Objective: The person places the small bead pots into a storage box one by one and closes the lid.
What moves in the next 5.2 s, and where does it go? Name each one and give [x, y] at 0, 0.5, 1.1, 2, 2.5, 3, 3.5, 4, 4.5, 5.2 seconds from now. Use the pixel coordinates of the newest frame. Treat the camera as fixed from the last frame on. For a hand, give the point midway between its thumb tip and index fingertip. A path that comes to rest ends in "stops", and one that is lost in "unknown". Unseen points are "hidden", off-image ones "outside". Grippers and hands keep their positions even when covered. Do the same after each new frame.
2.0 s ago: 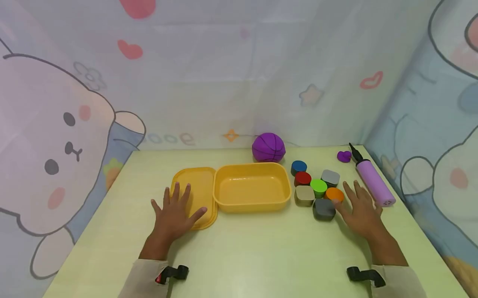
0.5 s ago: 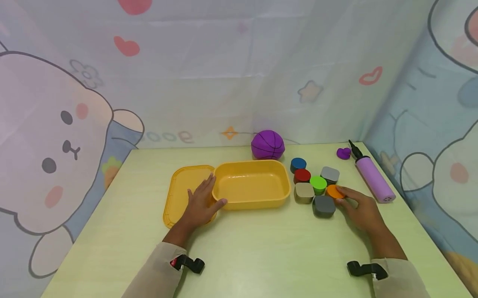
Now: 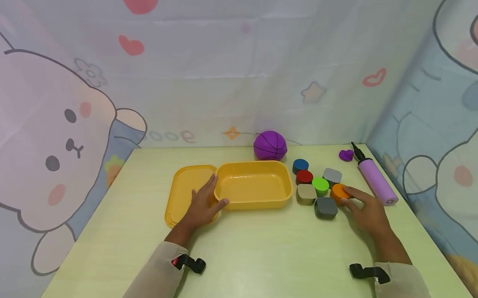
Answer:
orange round bead pot: [340, 194] [335, 180] [304, 171] [262, 178] [247, 179] [237, 181] [229, 181] stops
right hand: [335, 190] [332, 180] [302, 173] [259, 177] [245, 177] [236, 179] [229, 178] [230, 177] [246, 174] [281, 172]

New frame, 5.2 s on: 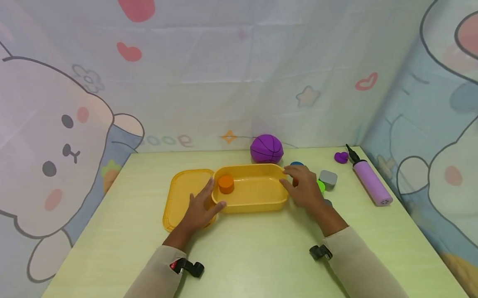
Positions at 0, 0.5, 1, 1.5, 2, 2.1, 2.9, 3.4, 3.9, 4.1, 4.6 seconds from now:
green round bead pot: [321, 187] [321, 187] [321, 187] [321, 187] [316, 187] [316, 188] [316, 187] [317, 185] [317, 180] [318, 177] [309, 170]
right hand: [277, 174] [300, 175] [311, 180] [310, 183] [308, 185] [309, 185] [308, 186] [309, 184] [310, 177] [311, 174] [304, 166]

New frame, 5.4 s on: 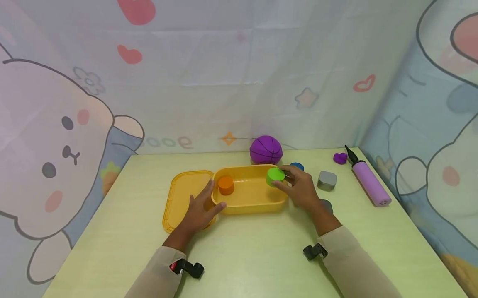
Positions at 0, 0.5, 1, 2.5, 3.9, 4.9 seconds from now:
green round bead pot: [276, 177] [255, 181] [242, 192] [224, 197] stops
right hand: [271, 174] [252, 179] [239, 189] [235, 194] [250, 176] [292, 171]

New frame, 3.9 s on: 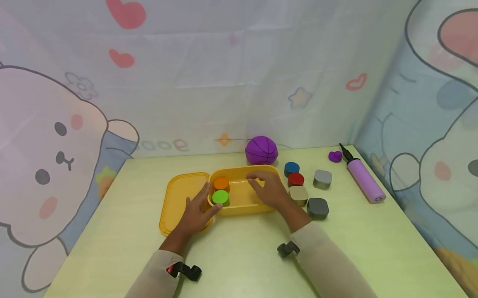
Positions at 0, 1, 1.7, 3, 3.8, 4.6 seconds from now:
red round bead pot: [296, 180] [296, 180] [295, 178] [286, 167] [258, 177] [244, 180]
right hand: [246, 177] [288, 171] [290, 175] [281, 164] [254, 175] [242, 178]

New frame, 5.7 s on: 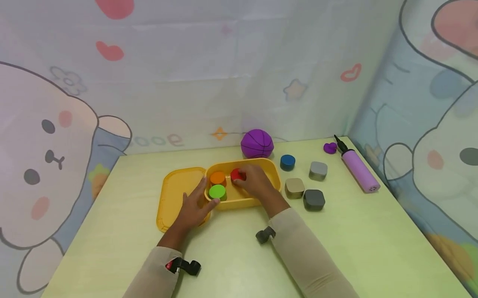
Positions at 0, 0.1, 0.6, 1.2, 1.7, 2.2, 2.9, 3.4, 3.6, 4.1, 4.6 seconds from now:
right hand: [234, 178] [234, 178] [234, 177] [239, 169] [248, 164] [268, 158] [281, 159] [281, 161] [280, 162] [282, 163] [282, 159]

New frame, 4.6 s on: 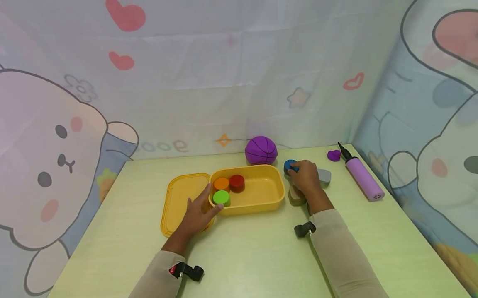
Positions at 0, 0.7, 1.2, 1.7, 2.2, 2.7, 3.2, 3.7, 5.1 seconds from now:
blue round bead pot: [291, 167] [281, 156] [255, 172] [243, 186] [241, 193] [241, 195] stops
right hand: [285, 165] [276, 158] [252, 173] [242, 186] [241, 191] [240, 193] [241, 194] [241, 192] [254, 181]

